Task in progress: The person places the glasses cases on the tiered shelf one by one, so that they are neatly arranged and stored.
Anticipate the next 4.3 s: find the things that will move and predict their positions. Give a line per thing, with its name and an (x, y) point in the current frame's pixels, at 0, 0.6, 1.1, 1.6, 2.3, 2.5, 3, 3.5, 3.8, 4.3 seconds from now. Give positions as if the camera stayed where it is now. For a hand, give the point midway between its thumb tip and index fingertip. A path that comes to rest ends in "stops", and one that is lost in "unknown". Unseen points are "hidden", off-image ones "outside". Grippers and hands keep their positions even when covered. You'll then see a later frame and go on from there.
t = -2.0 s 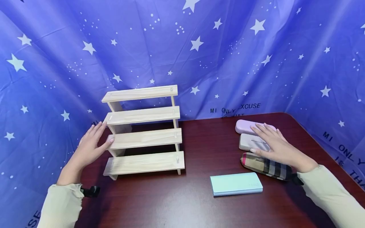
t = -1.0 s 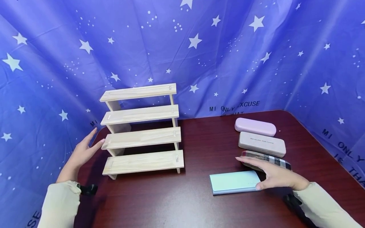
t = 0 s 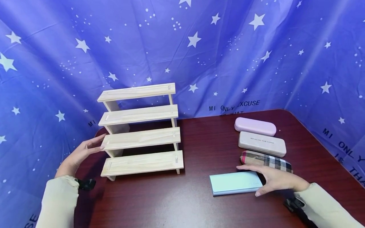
wooden tiered shelf: (141, 127) (141, 127) (141, 127) (141, 127) (142, 127) (149, 126) (155, 126) (154, 126) (155, 125) (161, 125)
light blue glasses case: (236, 183) (235, 183) (236, 183) (238, 182) (246, 169) (245, 175) (239, 184) stops
left hand: (106, 141) (105, 143) (106, 144) (106, 143) (107, 144) (114, 143) (120, 140) (120, 141) (120, 141) (126, 140)
right hand: (250, 182) (250, 183) (253, 182) (255, 182) (263, 168) (263, 169) (258, 180) (254, 187) (252, 189) (250, 187)

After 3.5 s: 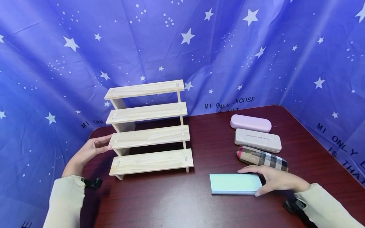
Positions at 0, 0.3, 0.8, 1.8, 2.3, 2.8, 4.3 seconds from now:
wooden tiered shelf: (149, 125) (150, 125) (156, 124) (180, 119) (185, 119) stops
light blue glasses case: (236, 184) (236, 184) (234, 183) (222, 146) (211, 121) (200, 104) (179, 81)
left hand: (114, 142) (114, 142) (121, 141) (146, 135) (150, 134) stops
right hand: (251, 184) (249, 186) (246, 185) (236, 147) (226, 122) (214, 102) (192, 77)

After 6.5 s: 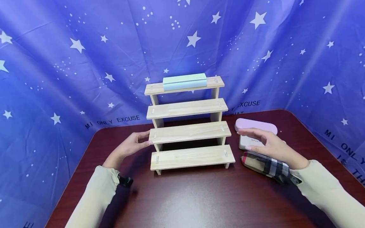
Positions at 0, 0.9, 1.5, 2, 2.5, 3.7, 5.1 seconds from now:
plaid glasses case: (265, 166) (265, 166) (267, 166) (265, 165) (265, 165) (264, 147) (226, 118)
right hand: (246, 139) (270, 163) (278, 167) (275, 169) (276, 169) (275, 149) (235, 120)

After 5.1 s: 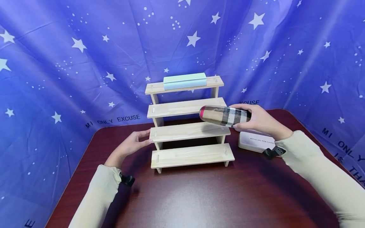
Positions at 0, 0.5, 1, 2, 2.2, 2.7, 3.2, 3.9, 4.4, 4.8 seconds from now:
plaid glasses case: (225, 117) (213, 108) (201, 106) (189, 103) stops
right hand: (234, 118) (223, 108) (211, 105) (197, 100) (197, 100) (197, 100) (204, 99) (234, 110) (250, 128) (259, 141)

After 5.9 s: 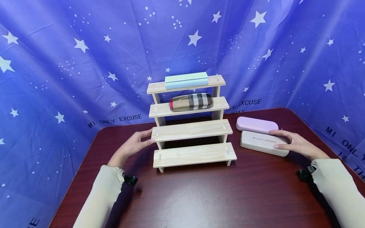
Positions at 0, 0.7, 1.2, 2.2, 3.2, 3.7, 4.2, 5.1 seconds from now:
gray glasses case with lettering: (264, 143) (264, 143) (263, 143) (263, 141) (265, 128) (247, 129) (227, 129) (201, 124)
right hand: (276, 140) (276, 143) (276, 144) (275, 141) (278, 128) (259, 129) (238, 128) (211, 124)

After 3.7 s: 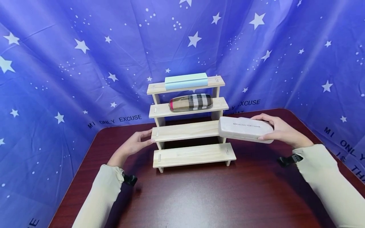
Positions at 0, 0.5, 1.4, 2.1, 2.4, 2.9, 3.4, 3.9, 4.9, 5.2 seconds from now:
gray glasses case with lettering: (246, 129) (226, 129) (200, 124) (192, 126) stops
right hand: (258, 129) (238, 128) (211, 124) (202, 125) (201, 126) (200, 126) (200, 125) (208, 122) (247, 122) (253, 123)

